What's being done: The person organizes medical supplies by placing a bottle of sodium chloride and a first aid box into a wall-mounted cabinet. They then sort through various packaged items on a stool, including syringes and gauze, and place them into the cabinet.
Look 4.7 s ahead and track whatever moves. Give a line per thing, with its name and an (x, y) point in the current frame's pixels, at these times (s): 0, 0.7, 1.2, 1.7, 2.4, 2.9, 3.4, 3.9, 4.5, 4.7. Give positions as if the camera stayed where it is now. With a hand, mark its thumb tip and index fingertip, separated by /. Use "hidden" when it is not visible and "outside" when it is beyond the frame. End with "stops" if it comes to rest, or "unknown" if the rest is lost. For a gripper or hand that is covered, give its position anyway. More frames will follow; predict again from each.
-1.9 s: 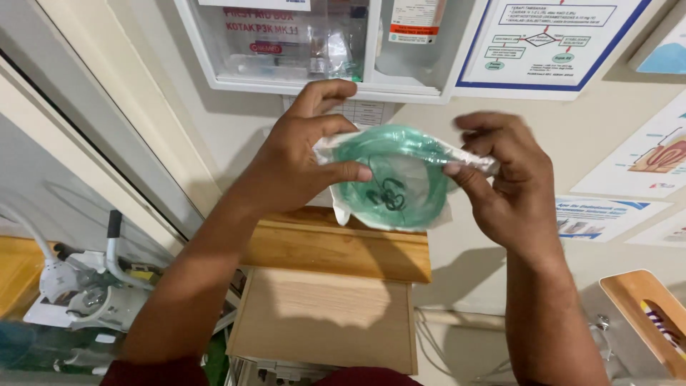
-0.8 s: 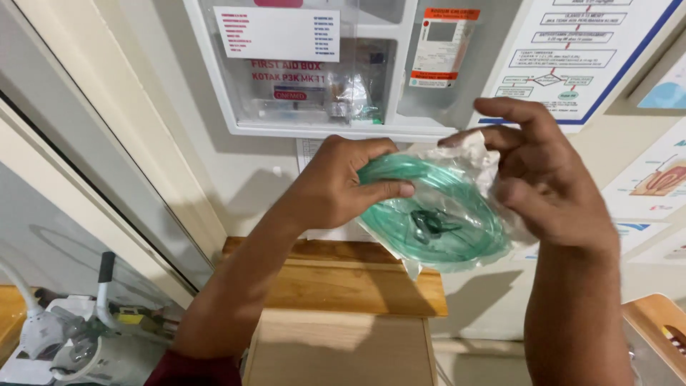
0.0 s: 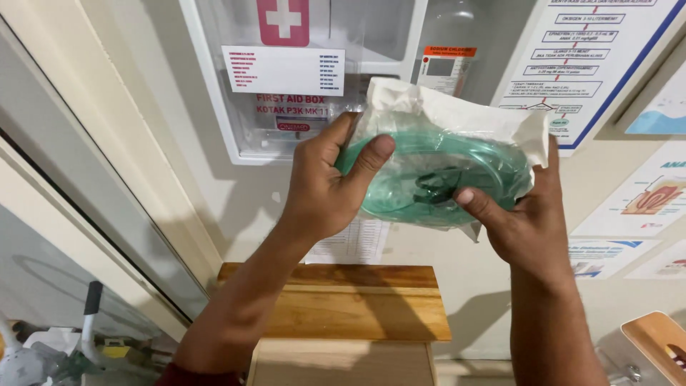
packaged green oxygen tubing: (442, 159) (419, 162) (440, 165) (440, 149) (426, 171) (449, 107) (423, 86) (432, 64) (432, 19) (430, 6)
left hand: (386, 139)/(388, 137) (372, 137)/(363, 115) (406, 163)/(395, 121) (396, 177)/(323, 91) (412, 220)/(395, 100) (429, 90)/(404, 67) (399, 35)/(367, 22) outside/(371, 28) (373, 66)/(363, 16) (394, 78)/(369, 27)
right hand: (458, 191)/(481, 143) (459, 180)/(473, 135) (453, 187)/(481, 138) (459, 187)/(497, 145) (445, 219)/(464, 164) (459, 155)/(505, 92) (425, 156)/(458, 38) (428, 150)/(457, 5) (452, 100)/outside (452, 83)/outside

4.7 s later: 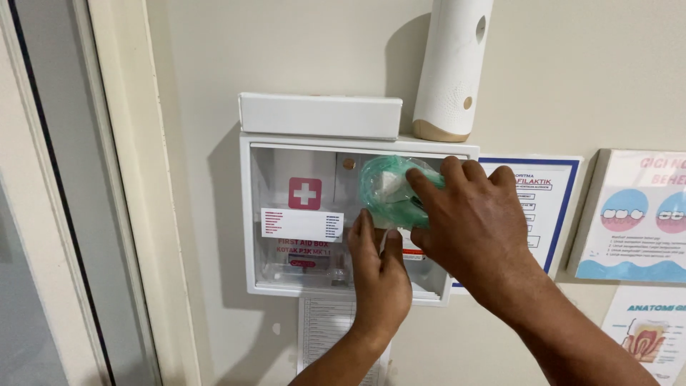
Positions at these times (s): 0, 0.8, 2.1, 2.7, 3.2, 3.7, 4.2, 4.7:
packaged green oxygen tubing: (405, 193) (381, 182) (389, 217) (386, 213) (368, 219) (337, 217) (338, 220) (304, 213)
clear sliding cabinet door with white label: (302, 224) (302, 224) (302, 224) (302, 224) (302, 224) (302, 224) (302, 224) (340, 236)
left hand: (391, 231)/(373, 204) (386, 248)/(363, 214) (400, 261)/(380, 232) (375, 261)/(345, 228) (368, 260)/(369, 232) (381, 264)/(374, 247) (393, 272)/(375, 251) (355, 280)/(317, 252)
right hand: (426, 231)/(415, 170) (377, 219)/(392, 176) (384, 232)/(408, 208) (385, 226)/(421, 195) (382, 240)/(389, 216) (385, 244)/(378, 214) (382, 240)/(385, 233) (369, 272)/(365, 237)

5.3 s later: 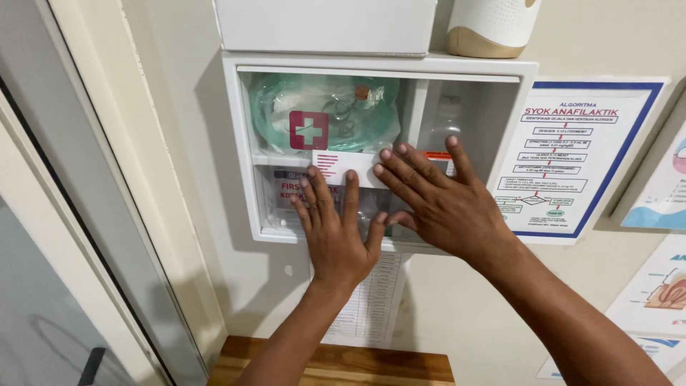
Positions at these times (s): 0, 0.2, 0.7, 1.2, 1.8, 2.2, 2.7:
clear sliding cabinet door with white label: (362, 169) (361, 172) (344, 189) (381, 183) (408, 212) (408, 212) hidden
left hand: (383, 214)/(350, 172) (390, 219)/(358, 173) (389, 230)/(361, 182) (393, 241)/(358, 193) (385, 282)/(356, 238) outside outside
right hand: (390, 224)/(377, 168) (392, 228)/(382, 168) (388, 235)/(381, 174) (403, 237)/(403, 181) (400, 282)/(422, 236) outside outside

